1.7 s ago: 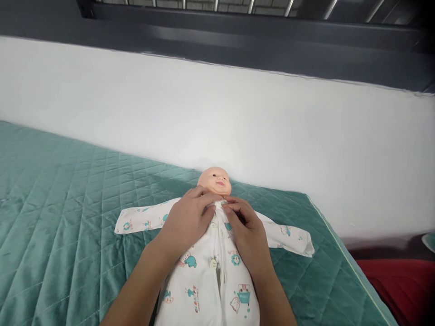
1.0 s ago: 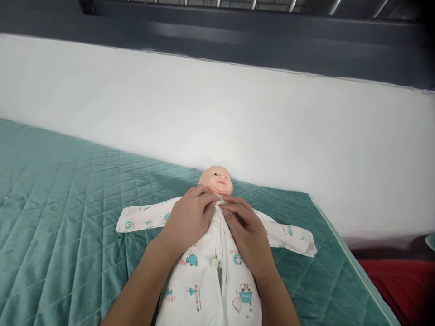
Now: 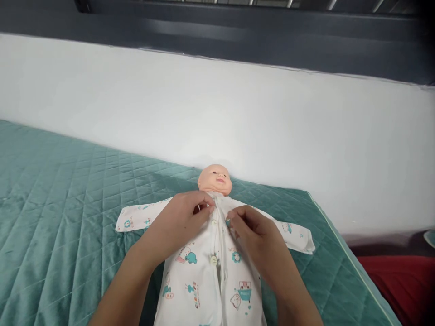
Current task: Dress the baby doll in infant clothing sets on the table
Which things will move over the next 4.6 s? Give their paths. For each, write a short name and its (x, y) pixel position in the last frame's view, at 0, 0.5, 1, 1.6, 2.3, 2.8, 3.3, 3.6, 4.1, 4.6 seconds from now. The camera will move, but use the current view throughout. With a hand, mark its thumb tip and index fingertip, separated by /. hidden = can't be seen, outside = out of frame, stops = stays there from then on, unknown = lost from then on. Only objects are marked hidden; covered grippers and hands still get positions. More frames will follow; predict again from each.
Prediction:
left hand: (210, 206)/(213, 217) (209, 227)/(207, 235) (216, 227)/(219, 234) (216, 225)/(217, 231) (216, 235)/(216, 238) (211, 235)/(217, 241) (207, 232)/(212, 240) (209, 234)/(217, 227) (207, 233)/(212, 237) (224, 224)/(225, 239)
right hand: (231, 212)/(235, 225) (222, 235)/(232, 245) (224, 219)/(228, 234) (224, 218)/(230, 239) (225, 214)/(226, 234) (225, 212)/(226, 233) (225, 211)/(227, 232) (226, 212)/(228, 232) (234, 206)/(231, 222) (227, 212)/(230, 235)

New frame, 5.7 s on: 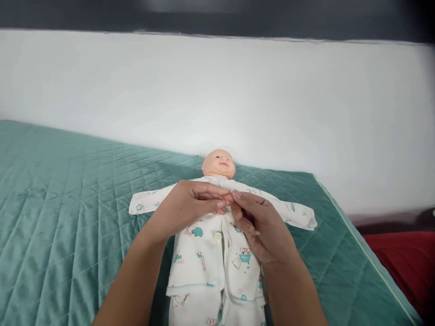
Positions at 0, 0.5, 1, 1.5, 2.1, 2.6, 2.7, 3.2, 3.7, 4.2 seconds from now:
white baby shirt with teal print: (217, 230) (219, 235) (217, 230) (217, 237) (212, 239) (212, 241) (211, 240) (215, 243) (219, 237) (217, 237)
left hand: (228, 202)/(233, 194) (232, 203)/(234, 196) (228, 205)/(235, 198) (225, 206)/(229, 207) (207, 251)/(206, 265) (201, 252)/(201, 266) (200, 250)/(201, 264) (206, 250)/(211, 250) (214, 246)/(218, 241) (212, 242)/(215, 245)
right hand: (233, 190)/(235, 209) (232, 194)/(233, 211) (228, 197)/(231, 209) (225, 199)/(226, 207) (217, 251)/(213, 252) (211, 267)/(201, 252) (210, 268)/(202, 249) (227, 257)/(219, 252) (227, 242)/(224, 247) (213, 254)/(220, 254)

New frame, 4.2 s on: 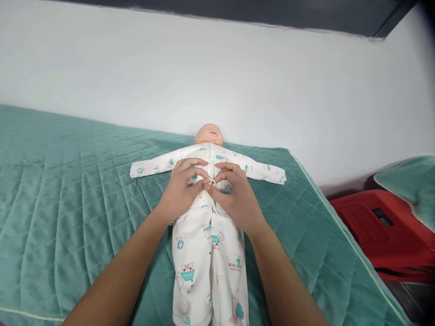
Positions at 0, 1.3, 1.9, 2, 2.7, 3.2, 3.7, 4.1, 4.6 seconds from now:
white baby shirt with teal print: (211, 174) (210, 173) (210, 172) (210, 172) (208, 177) (208, 176) (209, 175) (208, 177) (209, 184)
left hand: (207, 179)/(210, 181) (208, 180)/(209, 180) (209, 178)/(210, 177) (208, 179)/(209, 175) (185, 158)/(191, 152) (170, 169)/(170, 154) (138, 172)/(140, 161) (131, 180)/(133, 168) (197, 218)/(198, 200)
right hand: (208, 184)/(213, 185) (209, 184)/(212, 181) (209, 187)/(209, 180) (210, 186)/(209, 180) (226, 169)/(226, 156) (250, 177)/(257, 164) (270, 185)/(277, 175) (276, 188)/(290, 178) (249, 226)/(254, 199)

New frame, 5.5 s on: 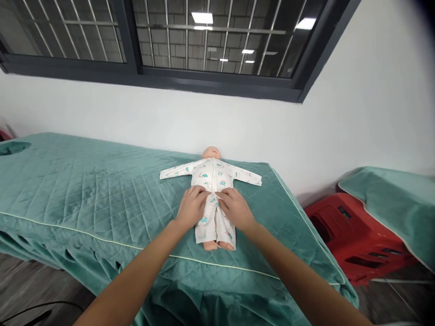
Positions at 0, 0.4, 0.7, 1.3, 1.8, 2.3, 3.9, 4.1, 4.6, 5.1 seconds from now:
white baby shirt with teal print: (212, 176) (212, 176) (212, 177) (213, 178) (213, 178) (213, 178) (216, 170) stops
white baby pants with teal print: (215, 219) (215, 219) (215, 219) (209, 214) (211, 215) (214, 210) stops
left hand: (204, 197)/(210, 195) (192, 198)/(193, 198) (189, 200)/(190, 201) (198, 241)/(200, 241) (194, 248)/(196, 240) (221, 238)/(223, 237) (203, 164)/(206, 166) (200, 168)/(200, 169) (201, 177)/(200, 183) (194, 172)/(194, 182)
right hand: (220, 199)/(214, 194) (214, 196)/(207, 189) (212, 195)/(207, 194) (213, 239)/(210, 233) (218, 246)/(212, 245) (232, 244)/(230, 239) (231, 171)/(230, 170) (235, 169)/(231, 168) (231, 171)/(236, 172) (231, 170)/(231, 170)

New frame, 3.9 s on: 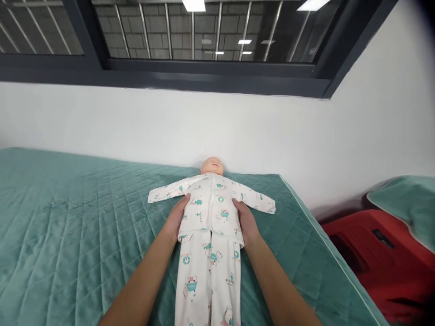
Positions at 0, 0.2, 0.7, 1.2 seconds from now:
left hand: (193, 193)/(199, 193) (189, 201)/(190, 198) (188, 221)/(188, 227) (179, 211)/(179, 224)
right hand: (233, 200)/(232, 196) (238, 198)/(232, 194) (233, 203)/(240, 202) (232, 200)/(233, 197)

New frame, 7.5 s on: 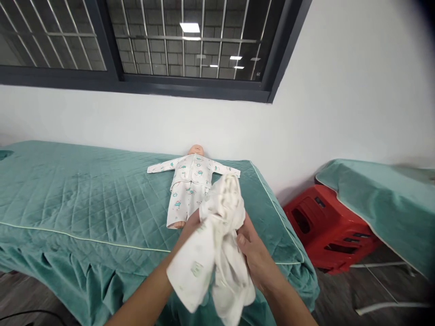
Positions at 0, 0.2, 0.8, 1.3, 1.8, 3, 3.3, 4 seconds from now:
cream baby clothes bundle with green print: (217, 241) (229, 232) (257, 209) (269, 218) stops
left hand: (218, 213)/(222, 209) (223, 216)/(218, 195) (186, 196)/(190, 191) (192, 153)/(195, 152) (193, 154)/(198, 152) (193, 155)/(199, 155) (194, 155)/(198, 155) (195, 156)/(198, 159)
right hand: (236, 228)/(234, 199) (230, 215)/(235, 194) (245, 199)/(250, 182) (200, 158)/(203, 153) (197, 157)/(197, 153) (197, 158)/(197, 154) (198, 158)/(200, 154) (201, 156)/(197, 157)

